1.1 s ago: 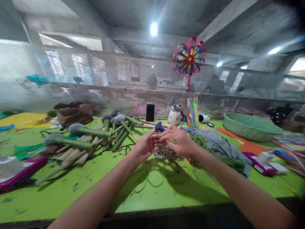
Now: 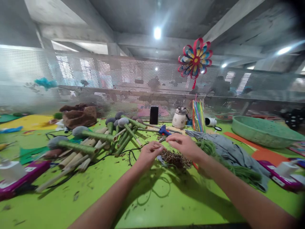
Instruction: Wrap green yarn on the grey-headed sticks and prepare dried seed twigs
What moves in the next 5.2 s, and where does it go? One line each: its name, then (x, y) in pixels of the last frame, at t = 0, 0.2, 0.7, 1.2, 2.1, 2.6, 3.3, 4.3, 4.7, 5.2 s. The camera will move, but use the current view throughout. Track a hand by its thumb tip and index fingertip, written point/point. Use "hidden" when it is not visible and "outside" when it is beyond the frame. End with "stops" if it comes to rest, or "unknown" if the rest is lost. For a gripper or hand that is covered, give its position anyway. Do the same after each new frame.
grey-headed stick wrapped in green yarn: (131, 132) (131, 132) (131, 132) (131, 132) (133, 132) (156, 124) (168, 130) stops
loose strand of green yarn: (155, 181) (152, 188) (151, 188) (151, 183) (155, 182) (167, 178) stops
left hand: (164, 149)/(166, 151) (163, 152)/(163, 155) (163, 153)/(166, 154) (144, 139)/(145, 141) (139, 136)/(141, 137) (164, 146)/(162, 144) (169, 153)/(167, 154) (167, 150)/(166, 154) (167, 150)/(166, 155) (166, 150)/(165, 157)
right hand: (170, 143)/(166, 144) (155, 147)/(155, 147) (159, 149)/(157, 149) (170, 138)/(172, 140) (172, 141)/(173, 143) (174, 146)/(173, 149) (168, 151)/(167, 153) stops

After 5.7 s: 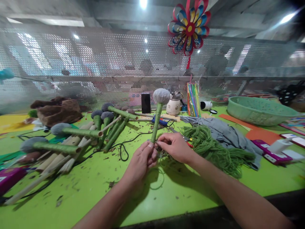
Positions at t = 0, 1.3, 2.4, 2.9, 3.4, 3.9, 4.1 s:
grey-headed stick wrapped in green yarn: (157, 122) (162, 122) (166, 120) (168, 120) (168, 120) (161, 122) (163, 122)
right hand: (159, 144)/(159, 148) (159, 145)/(158, 146) (158, 144)/(154, 141) (158, 144)/(155, 139) (156, 146)/(156, 141) (157, 145)/(153, 137) (156, 146)/(154, 137)

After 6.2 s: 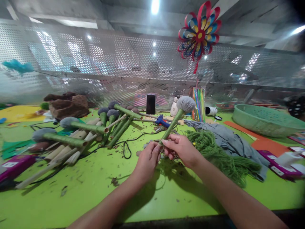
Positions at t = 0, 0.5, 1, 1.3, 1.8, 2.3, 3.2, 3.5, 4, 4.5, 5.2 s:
grey-headed stick wrapped in green yarn: (172, 126) (172, 125) (171, 127) (170, 128) (170, 126) (172, 126) (173, 126) (173, 126) (172, 128) (165, 125) (165, 126)
left hand: (161, 146)/(162, 153) (162, 145)/(163, 153) (159, 144)/(164, 152) (158, 145)/(162, 152) (161, 148)/(158, 155) (161, 146)/(157, 156) (158, 146)/(157, 154) (159, 147)/(157, 154) (158, 145)/(157, 154) (155, 143)/(154, 153) (154, 144)/(157, 153)
right hand: (162, 142)/(163, 146) (166, 143)/(168, 148) (167, 143)/(167, 146) (165, 145)/(165, 147) (164, 146)/(165, 147) (163, 146)/(166, 149) (163, 147)/(165, 151) (163, 147)/(165, 150) (163, 147)/(164, 151) (161, 150)/(160, 152) (162, 150)/(161, 155)

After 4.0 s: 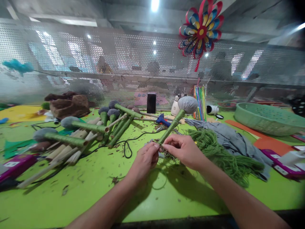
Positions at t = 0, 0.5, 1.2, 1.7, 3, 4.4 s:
grey-headed stick wrapped in green yarn: (173, 127) (165, 124) (166, 125) (167, 126) (176, 123) (174, 124)
right hand: (164, 147)/(165, 150) (162, 149)/(161, 151) (163, 149)/(162, 154) (162, 149)/(162, 154) (162, 147)/(158, 145) (164, 145)/(158, 140)

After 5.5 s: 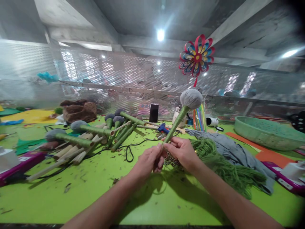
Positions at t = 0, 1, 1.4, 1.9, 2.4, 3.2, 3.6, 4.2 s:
grey-headed stick wrapped in green yarn: (176, 124) (178, 126) (178, 129) (177, 128) (168, 135) (158, 143) (157, 145) (156, 145)
loose strand of green yarn: (161, 179) (160, 179) (161, 179) (161, 179) (154, 182) (148, 185) (147, 184) (146, 183)
left hand: (163, 145)/(165, 157) (160, 144)/(162, 156) (162, 145)/(162, 151) (161, 144)/(163, 157) (158, 137)/(160, 143) (167, 140)/(160, 143) (165, 143)/(159, 145) (164, 142)/(155, 144)
right hand: (165, 145)/(162, 143) (164, 145)/(162, 143) (164, 143)/(163, 144) (164, 145)/(163, 145) (161, 153)/(161, 154) (161, 153)/(165, 163) (159, 156)/(164, 163) (160, 161)/(162, 165)

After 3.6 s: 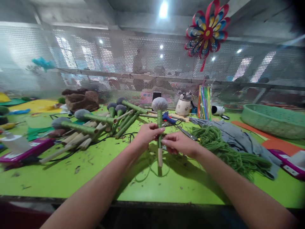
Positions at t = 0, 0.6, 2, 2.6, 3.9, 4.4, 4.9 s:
left hand: (167, 130)/(162, 132) (166, 130)/(158, 132) (167, 131)/(162, 133) (165, 128)/(168, 125) (167, 130)/(165, 129) (168, 131)/(170, 126) (168, 133)/(167, 130)
right hand: (161, 142)/(166, 149) (162, 147)/(164, 151) (164, 148)/(166, 151) (164, 148)/(162, 148) (160, 142)/(167, 146) (164, 147)/(163, 148) (163, 146)/(165, 149)

